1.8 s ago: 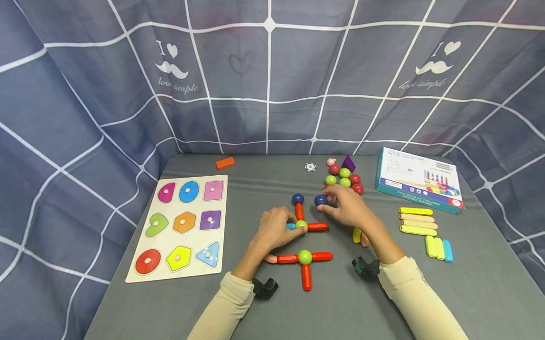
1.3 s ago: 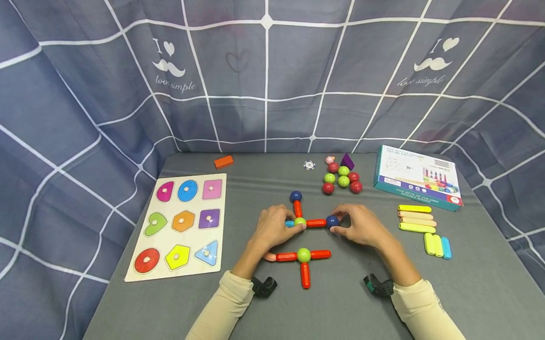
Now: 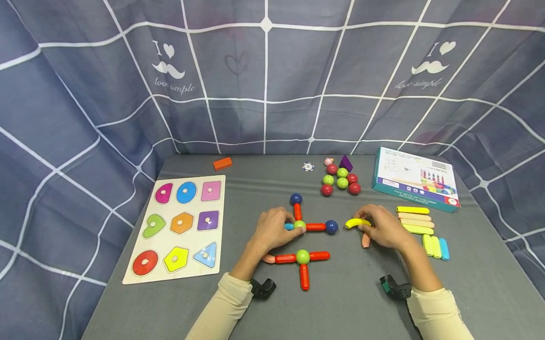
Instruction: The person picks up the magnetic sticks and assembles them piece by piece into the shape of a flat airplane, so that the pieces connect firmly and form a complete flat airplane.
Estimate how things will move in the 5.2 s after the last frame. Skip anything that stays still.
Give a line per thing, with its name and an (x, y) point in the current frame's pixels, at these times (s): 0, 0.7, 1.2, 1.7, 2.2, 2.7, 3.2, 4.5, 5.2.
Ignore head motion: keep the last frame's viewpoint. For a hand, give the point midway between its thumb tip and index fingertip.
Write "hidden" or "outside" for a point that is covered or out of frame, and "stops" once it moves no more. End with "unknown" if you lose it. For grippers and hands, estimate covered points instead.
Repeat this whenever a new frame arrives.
yellow curved magnetic stick: (357, 222) (305, 183) (300, 185) (301, 187) (297, 188) (301, 186) (304, 185) stops
red magnetic ball: (327, 191) (327, 191) (327, 191) (327, 191) (327, 191) (327, 191) (328, 191) (319, 181) (319, 185)
left hand: (298, 230) (297, 230) (298, 223) (298, 224) (297, 225) (295, 220) (303, 186) (297, 189) (299, 189)
right hand: (357, 224) (306, 184) (303, 186) (303, 186) (296, 190) (318, 185) (327, 191) (316, 182) (318, 187)

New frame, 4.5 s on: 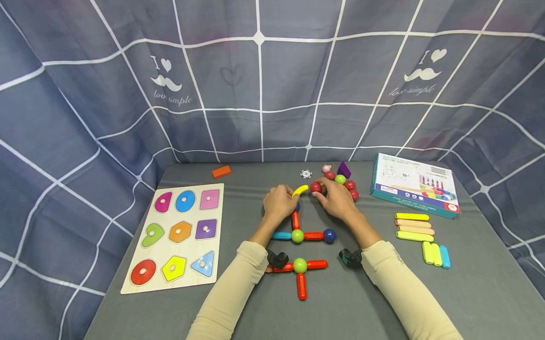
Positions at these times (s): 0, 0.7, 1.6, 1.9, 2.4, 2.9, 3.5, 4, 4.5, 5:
long yellow magnetic stick: (412, 216) (412, 216) (409, 216) (407, 214) (366, 203) (330, 209) (326, 210) (325, 212) stops
left hand: (294, 196) (296, 195) (297, 196) (296, 197) (296, 196) (295, 196) (297, 197) (313, 236) (314, 239) (309, 236)
right hand: (313, 189) (316, 193) (406, 215) (403, 216) (363, 197) (326, 203) (321, 207) stops

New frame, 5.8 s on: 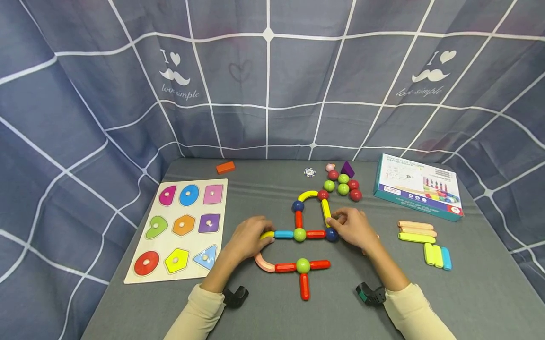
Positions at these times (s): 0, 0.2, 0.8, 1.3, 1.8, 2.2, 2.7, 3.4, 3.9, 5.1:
red magnetic ball: (355, 195) (355, 195) (355, 195) (355, 195) (358, 207) (343, 257) (336, 260) stops
green magnetic ball: (343, 189) (343, 189) (343, 189) (343, 189) (343, 189) (343, 189) (343, 189) (343, 189) (343, 189) (309, 297)
left hand: (273, 238) (281, 243) (301, 274) (305, 276) (305, 273) (304, 268) stops
right hand: (329, 220) (338, 227) (367, 242) (359, 204) (354, 209) (340, 262) (337, 262) (378, 218) (342, 194) (304, 306)

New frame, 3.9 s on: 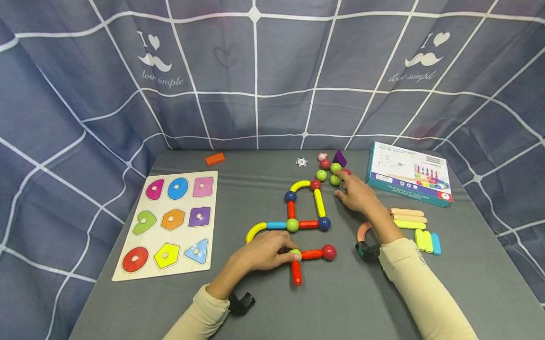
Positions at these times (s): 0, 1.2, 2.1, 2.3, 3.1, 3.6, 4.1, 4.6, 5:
green magnetic ball: (335, 179) (302, 289) (300, 299) stops
long lime green magnetic stick: (409, 225) (409, 225) (409, 225) (407, 225) (400, 224) (352, 275) (338, 280) stops
right hand: (335, 184) (297, 299) (343, 235) (376, 215) (392, 222) (344, 261) (335, 271) (341, 238) (344, 177)

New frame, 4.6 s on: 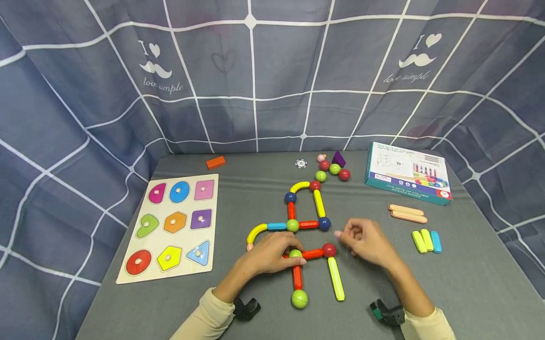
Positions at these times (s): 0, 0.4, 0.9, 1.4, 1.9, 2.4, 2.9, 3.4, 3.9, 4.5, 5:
red magnetic ball: (344, 175) (343, 175) (347, 192) (351, 242) (347, 275) (353, 300) (347, 309) stops
peach curved magnetic stick: (363, 230) (363, 230) (363, 230) (363, 230) (363, 230) (363, 230) (363, 230) (363, 230) (363, 231) (362, 244) (362, 258)
left hand: (303, 261) (303, 260) (301, 261) (314, 256) (335, 259) (333, 254) (333, 254) (332, 253) (305, 290) (299, 305) (300, 305)
right hand: (340, 237) (343, 177) (345, 193) (349, 246) (345, 279) (354, 303) (351, 315) (342, 313) (372, 231) (366, 248) (360, 264)

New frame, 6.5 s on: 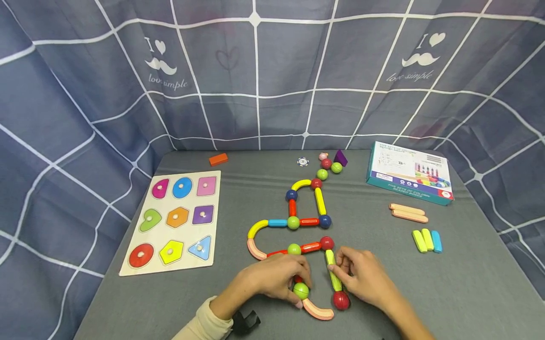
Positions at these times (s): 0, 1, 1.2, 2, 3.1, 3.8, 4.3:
red magnetic ball: (327, 244) (326, 250) (327, 249) (330, 253) (329, 257) (333, 258) (333, 258)
long lime green magnetic stick: (334, 271) (331, 277) (331, 276) (334, 281) (337, 289) stops
red magnetic ball: (341, 300) (338, 311) (337, 309) (339, 316) (343, 320) stops
peach curved magnetic stick: (317, 312) (314, 308) (313, 308) (314, 315) (319, 321) stops
long peach magnetic stick: (410, 215) (410, 215) (410, 215) (410, 215) (410, 215) (407, 216) (378, 224)
left hand: (305, 303) (303, 296) (303, 296) (281, 260) (292, 260) (300, 262) (315, 231)
right hand: (331, 276) (333, 293) (332, 291) (336, 295) (308, 262) (409, 216) (379, 227)

